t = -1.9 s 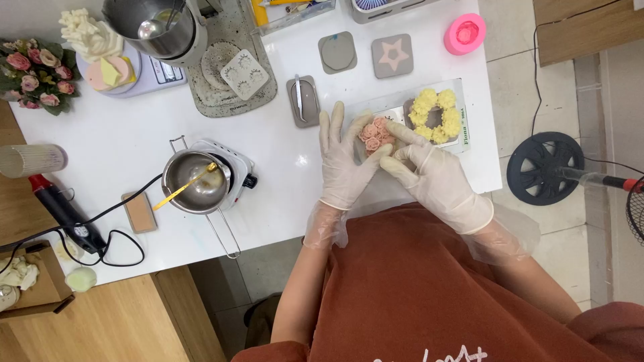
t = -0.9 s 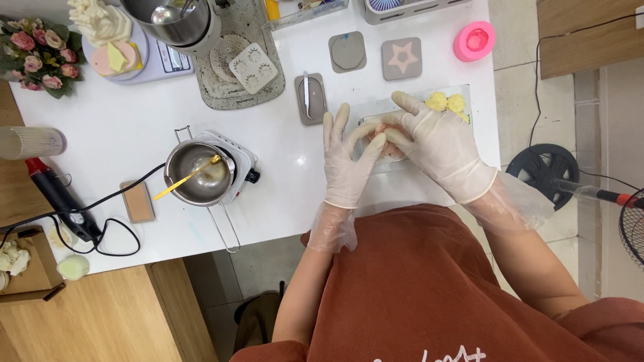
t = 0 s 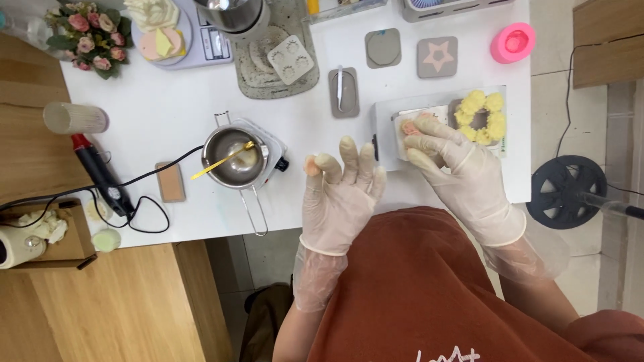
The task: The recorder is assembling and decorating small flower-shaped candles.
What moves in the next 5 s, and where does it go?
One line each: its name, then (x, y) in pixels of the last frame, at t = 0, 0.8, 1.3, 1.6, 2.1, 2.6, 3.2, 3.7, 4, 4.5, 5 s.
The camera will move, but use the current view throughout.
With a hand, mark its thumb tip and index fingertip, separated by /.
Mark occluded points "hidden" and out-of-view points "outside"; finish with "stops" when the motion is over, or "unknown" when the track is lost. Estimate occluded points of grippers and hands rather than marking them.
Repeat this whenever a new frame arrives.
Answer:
small pink wax rose: (312, 167) (217, 210) (207, 197) (185, 191) (210, 162) (275, 135) (260, 131) (282, 130) (286, 134) (293, 145) (287, 148)
curved metal tweezers: (340, 89) (340, 89) (332, 82) (334, 83) (309, 86) (258, 187) (276, 225) (296, 215) (312, 215) (375, 179) (355, 163)
left hand: (310, 166)/(318, 165) (203, 210)/(213, 201) (182, 208)/(205, 189) (153, 210)/(182, 181) (170, 179)/(208, 151) (245, 144)/(271, 124) (231, 145)/(255, 124) (250, 143)/(276, 121) (253, 146)/(278, 125) (243, 157)/(286, 136) (236, 161)/(282, 137)
right hand: (409, 157)/(412, 139) (279, 189)/(281, 179) (323, 91)/(340, 92) (327, 94)/(337, 91) (286, 113)/(303, 106) (255, 200)/(251, 183) (269, 213)/(247, 202) (288, 214)/(266, 204) (291, 216)/(281, 206) (341, 177)/(326, 155) (329, 167)/(325, 153)

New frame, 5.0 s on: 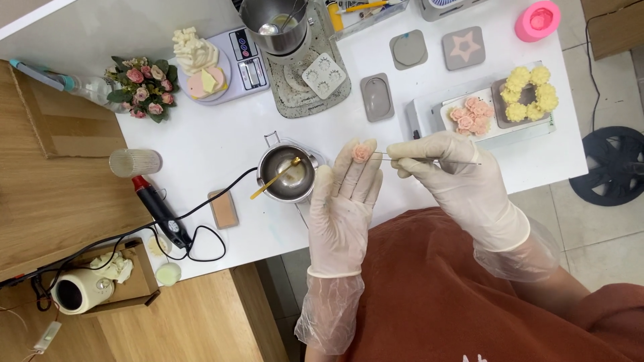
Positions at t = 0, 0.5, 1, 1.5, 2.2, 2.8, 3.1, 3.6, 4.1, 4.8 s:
small pink wax rose: (361, 153) (361, 155) (361, 154) (356, 155) (357, 154) (345, 159) (327, 164) (283, 179) (285, 178) (278, 174)
curved metal tweezers: (425, 159) (417, 158) (411, 157) (406, 161) (404, 161) (388, 162) (368, 164) (297, 165) (290, 167) (286, 166)
left hand: (318, 171)/(353, 144) (325, 171)/(353, 146) (328, 170)/(354, 144) (323, 169)/(351, 144) (328, 171)/(350, 145) (323, 173)/(340, 147) (303, 184)/(322, 157) (222, 260)/(231, 234) stops
right hand: (403, 165)/(399, 152) (394, 166)/(389, 148) (388, 163)/(382, 144) (388, 167)/(380, 148) (384, 164)/(380, 147) (368, 167)/(366, 152) (355, 170)/(348, 157) (292, 175)/(292, 169) (289, 174)/(289, 169) (284, 171)/(281, 168)

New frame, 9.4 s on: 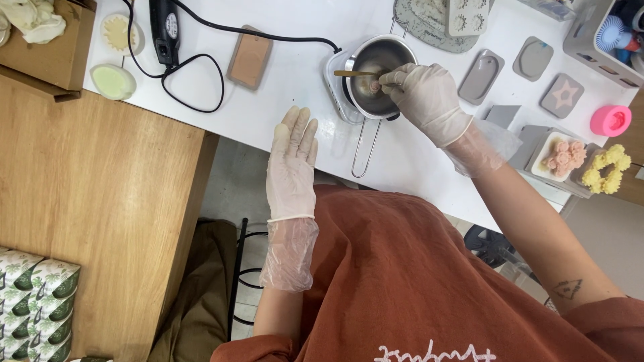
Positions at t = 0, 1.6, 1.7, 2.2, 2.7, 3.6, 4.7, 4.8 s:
curved metal tweezers: (390, 85) (391, 85) (391, 85) (389, 85) (390, 86) (386, 89) (420, 85) (421, 86)
left hand: (278, 128)/(294, 108) (278, 126)/(294, 106) (278, 126)/(294, 106) (277, 125)/(295, 105) (277, 125)/(295, 105) (278, 124)/(295, 104) (354, 79)/(336, 78) (354, 76)/(340, 75)
right hand: (388, 87)/(384, 82) (386, 89)/(384, 81) (386, 89)/(384, 81) (385, 89)/(382, 83) (386, 88)/(383, 84) (383, 92)/(378, 87) (413, 90)/(410, 80) (413, 92)/(410, 82)

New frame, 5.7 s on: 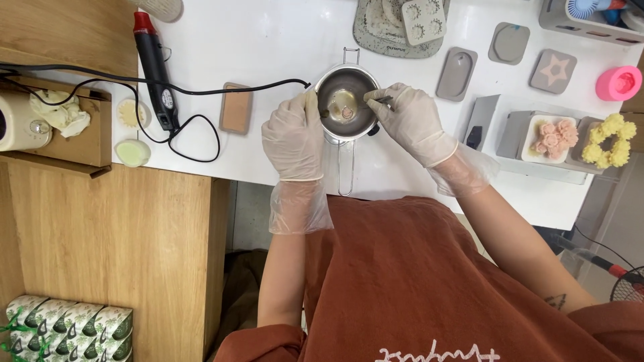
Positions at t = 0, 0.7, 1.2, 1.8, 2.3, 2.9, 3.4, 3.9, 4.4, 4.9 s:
small pink wax rose: (346, 114) (347, 113) (349, 112) (349, 113) (351, 113) (360, 102) (538, 98) (580, 121) stops
curved metal tweezers: (377, 101) (363, 106) (364, 105) (365, 103) (366, 103) (401, 84) outside outside (630, 143) (615, 140)
long gold spoon: (322, 111) (322, 116) (321, 116) (320, 108) (323, 103) (328, 98) (496, 73) (563, 91) stops
left hand: (311, 95)/(307, 98) (313, 108)/(312, 107) (308, 107)/(310, 106) (311, 101)/(310, 99) (312, 90)/(312, 89) (295, 86)/(303, 88) (480, 37)/(482, 46) (578, 53)/(568, 67) (589, 62)/(575, 73) (586, 63)/(570, 73)
right hand: (371, 105)/(368, 99) (360, 109)/(359, 102) (361, 108)/(359, 100) (362, 108)/(356, 102) (362, 108)/(358, 99) (396, 91)/(392, 80) outside outside (615, 139)/(617, 124) (599, 138)/(603, 123)

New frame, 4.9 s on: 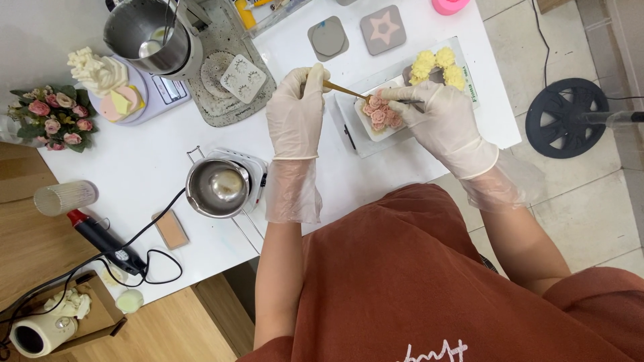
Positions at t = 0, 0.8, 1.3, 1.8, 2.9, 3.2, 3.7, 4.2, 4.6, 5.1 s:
curved metal tweezers: (404, 102) (400, 99) (395, 104) (241, 189) (291, 103) (298, 96) (296, 88) (312, 92) stops
long gold spoon: (341, 88) (318, 88) (224, 144) (199, 204) (215, 205) stops
left hand: (319, 69)/(327, 76) (286, 72)/(295, 76) (176, 161)/(190, 155) (168, 224)/(180, 215) (176, 262)/(150, 257) (210, 239)/(181, 229) (260, 221)/(236, 202) (335, 171)/(318, 140) (406, 145)/(397, 103) (388, 141)/(345, 107)
right hand: (391, 108)/(383, 94) (393, 107)/(386, 93) (384, 110)/(376, 94) (241, 187)/(236, 184) (294, 105)/(294, 88) (302, 97)/(300, 83) (289, 112)/(291, 82) (340, 194)/(333, 175) (416, 187)/(408, 176) (426, 150)/(434, 136)

